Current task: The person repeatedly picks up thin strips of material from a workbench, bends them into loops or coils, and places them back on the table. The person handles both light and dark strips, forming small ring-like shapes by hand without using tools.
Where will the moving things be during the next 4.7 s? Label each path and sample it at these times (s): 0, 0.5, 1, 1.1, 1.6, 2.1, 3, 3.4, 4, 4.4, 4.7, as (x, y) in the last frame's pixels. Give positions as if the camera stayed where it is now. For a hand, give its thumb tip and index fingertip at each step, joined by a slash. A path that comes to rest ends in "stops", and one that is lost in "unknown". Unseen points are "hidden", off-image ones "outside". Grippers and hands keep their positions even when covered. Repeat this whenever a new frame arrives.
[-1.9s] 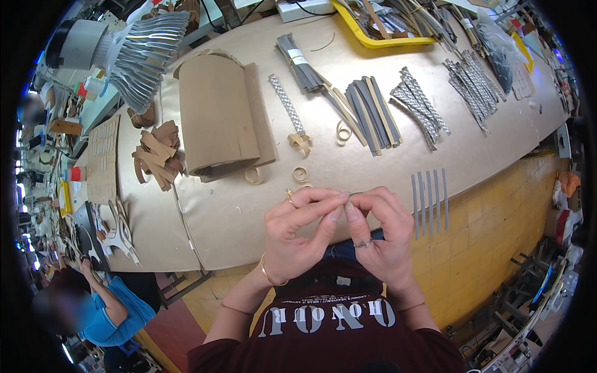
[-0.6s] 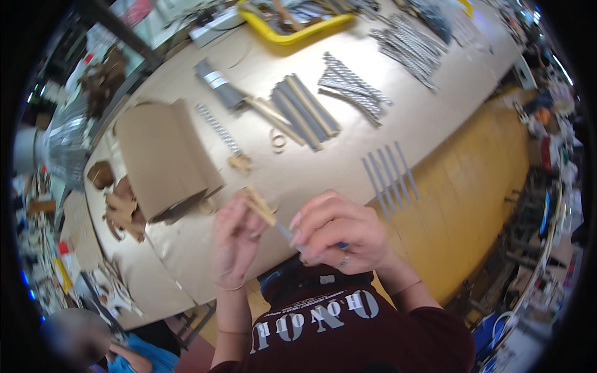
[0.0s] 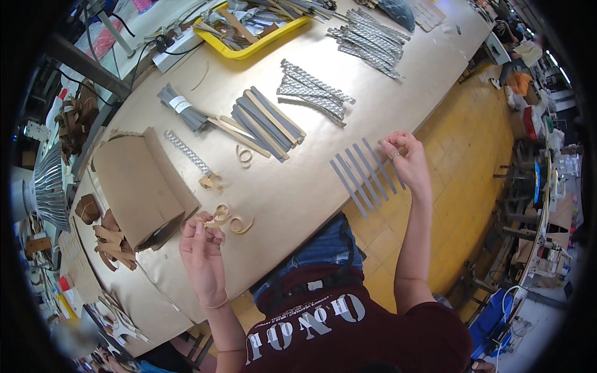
thin gray strip: (394, 166) (381, 159) stops
thin gray strip: hidden hidden hidden (223, 133) (220, 188) (219, 214) (223, 222) (235, 232) (229, 238) (290, 217) (397, 151)
tan backing paper strip: (217, 220) (224, 220) (196, 205) stops
tan backing paper strip: hidden hidden hidden hidden (246, 176) hidden hidden (262, 223) (216, 177) stops
left hand: (196, 225)/(205, 220) (202, 224)/(211, 220) (202, 230)/(198, 226) (203, 234)/(201, 229) (230, 216)/(222, 202) (253, 228)/(247, 218) (260, 237)/(254, 226) (237, 232)/(233, 220) (189, 263)/(187, 244) (261, 238)/(259, 204) (269, 223)/(260, 201)
right hand: (385, 143)/(384, 142) (375, 135)/(383, 120) (266, 146)/(270, 131) (237, 141)/(240, 125) (247, 193)/(244, 177) (268, 235)/(261, 226) (269, 227)/(267, 225) (259, 231)/(258, 228) (261, 187)/(258, 163) (310, 221)/(305, 225) (395, 143)/(396, 160)

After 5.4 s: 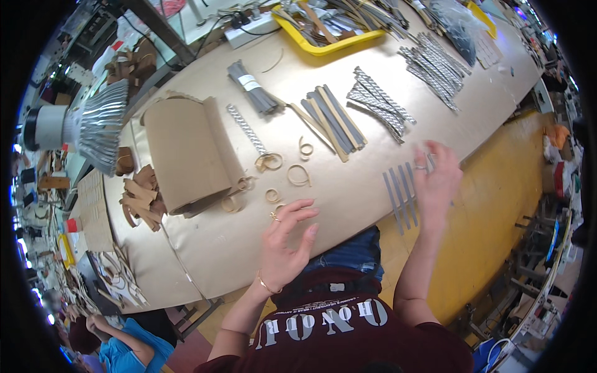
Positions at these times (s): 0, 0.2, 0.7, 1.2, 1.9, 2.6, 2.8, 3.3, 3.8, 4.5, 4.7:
thin gray strip: (311, 127) (309, 126) (290, 175) (271, 191) (302, 142) stops
thin gray strip: hidden hidden hidden hidden hidden (341, 118) (338, 128) (327, 157) (311, 200) (278, 201) (278, 201)
left hand: (315, 226)/(315, 212) (311, 230)/(312, 216) (284, 200)/(287, 184) (292, 216)/(287, 205) (320, 179)/(325, 153) (318, 191)/(316, 167) (326, 188)/(323, 166) (291, 149)/(284, 135) (281, 199)/(270, 187) (290, 216)/(296, 205) (292, 213)/(298, 201)
right hand: (415, 151)/(426, 148) (327, 141)/(335, 136) (322, 187)/(328, 190) (317, 212)/(321, 199) (356, 132)/(366, 118) (355, 133)/(357, 131) (367, 135)/(369, 133) (330, 144)/(328, 143) (318, 205)/(314, 196) (317, 225)/(313, 219) (317, 222)/(314, 217)

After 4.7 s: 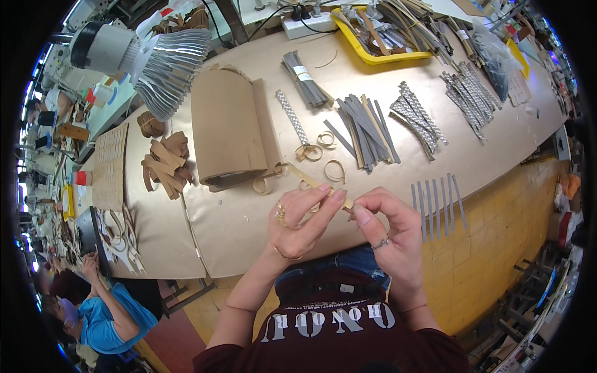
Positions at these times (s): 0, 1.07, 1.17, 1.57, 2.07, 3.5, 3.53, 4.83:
thin gray strip: (320, 187) (320, 179) (332, 159) (341, 173) (356, 214) hidden hidden (466, 198)
thin gray strip: hidden hidden hidden hidden hidden (377, 128) (376, 128) (336, 190)
tan backing paper strip: (315, 184) (316, 188) (338, 197) (282, 169) stops
left hand: (327, 204)/(341, 191) (325, 223)/(319, 216) (344, 231)/(341, 227) (314, 201)/(308, 178) (342, 227)/(348, 221) (307, 206)/(303, 184) (306, 207)/(303, 185) (340, 214)/(347, 202)
right hand: (356, 214)/(353, 209) (353, 176)/(358, 174) (364, 179)/(365, 172) (365, 196)/(362, 181) (354, 225)/(363, 198) (394, 147)/(402, 147) (391, 145)/(399, 146) (357, 223)/(354, 216)

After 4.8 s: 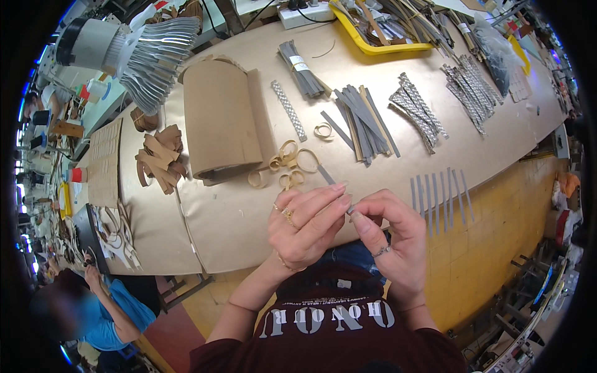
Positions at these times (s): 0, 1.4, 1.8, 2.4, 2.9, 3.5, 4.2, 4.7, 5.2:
thin gray strip: (333, 185) (340, 201) (341, 190) (343, 200) (269, 179) (263, 197) (343, 188) (476, 189) (471, 193)
tan backing paper strip: hidden hidden hidden (343, 202) (308, 187) (294, 196) stops
left hand: (338, 209)/(345, 197) (327, 209)/(336, 195) (330, 211)/(339, 191) (334, 210)/(341, 193) (214, 179)/(229, 168) (235, 199)/(246, 186) (328, 244)/(335, 241) (366, 252)/(381, 241) (351, 235)/(358, 222)
right hand: (355, 219)/(352, 211) (346, 212)/(346, 206) (347, 211)/(349, 204) (346, 209)/(350, 206) (345, 212)/(349, 210) (297, 206)/(305, 201) (340, 184)/(338, 188) (474, 181)/(467, 192) (467, 173)/(473, 199)

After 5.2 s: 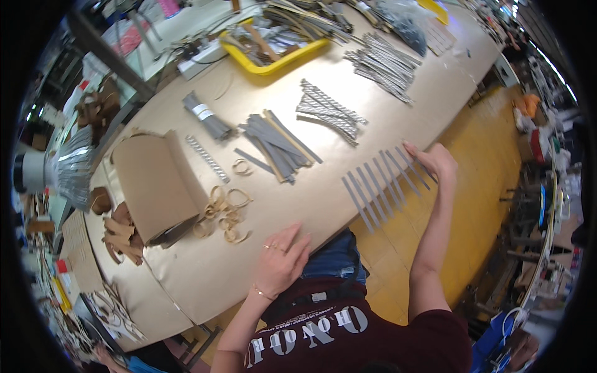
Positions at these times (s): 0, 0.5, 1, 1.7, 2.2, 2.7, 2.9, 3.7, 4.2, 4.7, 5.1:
thin gray strip: hidden hidden (304, 134) (251, 231) (236, 232) (239, 232) (269, 248) (269, 250) (262, 249) (254, 255) (408, 223)
thin gray strip with tan backing: hidden (292, 134) (305, 135) (276, 153) stops
tan backing paper strip: hidden hidden hidden hidden (234, 226) (239, 228) (274, 246) (273, 247) (262, 240) (254, 235) (201, 235)
left hand: (306, 250)/(307, 237) (301, 253)/(302, 241) (295, 252)/(294, 242) (248, 234)/(238, 218) (269, 255)/(266, 241) (270, 250)/(270, 237) (273, 260)/(270, 238) (266, 252)/(264, 236) (252, 241)/(260, 236) (239, 231)/(254, 232) (177, 233)/(186, 225)
right hand: (408, 146)/(424, 167) (317, 146)/(328, 140) (322, 151)/(326, 152) (275, 225)/(269, 199) (281, 258)/(280, 253) (285, 250)/(282, 247) (281, 251)/(280, 247) (279, 250)/(280, 248) (276, 257)/(280, 250) (262, 265)/(253, 245) (459, 208)/(450, 195)

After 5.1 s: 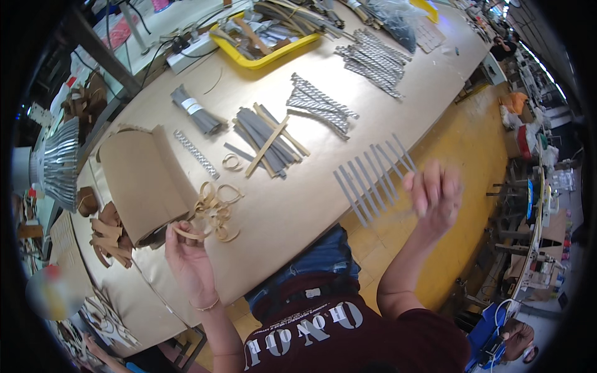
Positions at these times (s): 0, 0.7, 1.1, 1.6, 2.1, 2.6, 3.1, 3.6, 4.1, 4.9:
thin gray strip: (406, 214) (412, 148) stops
thin gray strip with tan backing: (267, 146) (267, 146) (267, 146) (270, 152) (257, 248) (199, 239) (185, 241) (176, 234) (103, 229) (263, 231)
tan backing paper strip: (191, 234) (227, 232) (208, 213) (200, 221) (200, 221) hidden hidden hidden hidden hidden
left hand: (166, 233)/(175, 224) (211, 230)/(222, 231) (202, 227)/(199, 223) (201, 238)/(191, 229) (248, 231)/(243, 214) (230, 249)/(222, 245) (217, 247)/(214, 241) (189, 235)/(185, 224) (79, 251)/(83, 242) (269, 259)/(267, 256)
right hand: (454, 198)/(446, 186) (401, 132)/(413, 130) (389, 122)/(400, 119) (275, 121)/(288, 131) (249, 229)/(241, 173) (255, 257)/(250, 242) (235, 249)/(233, 248) (192, 237)/(192, 232) (234, 211)/(241, 211) (234, 204)/(225, 210)

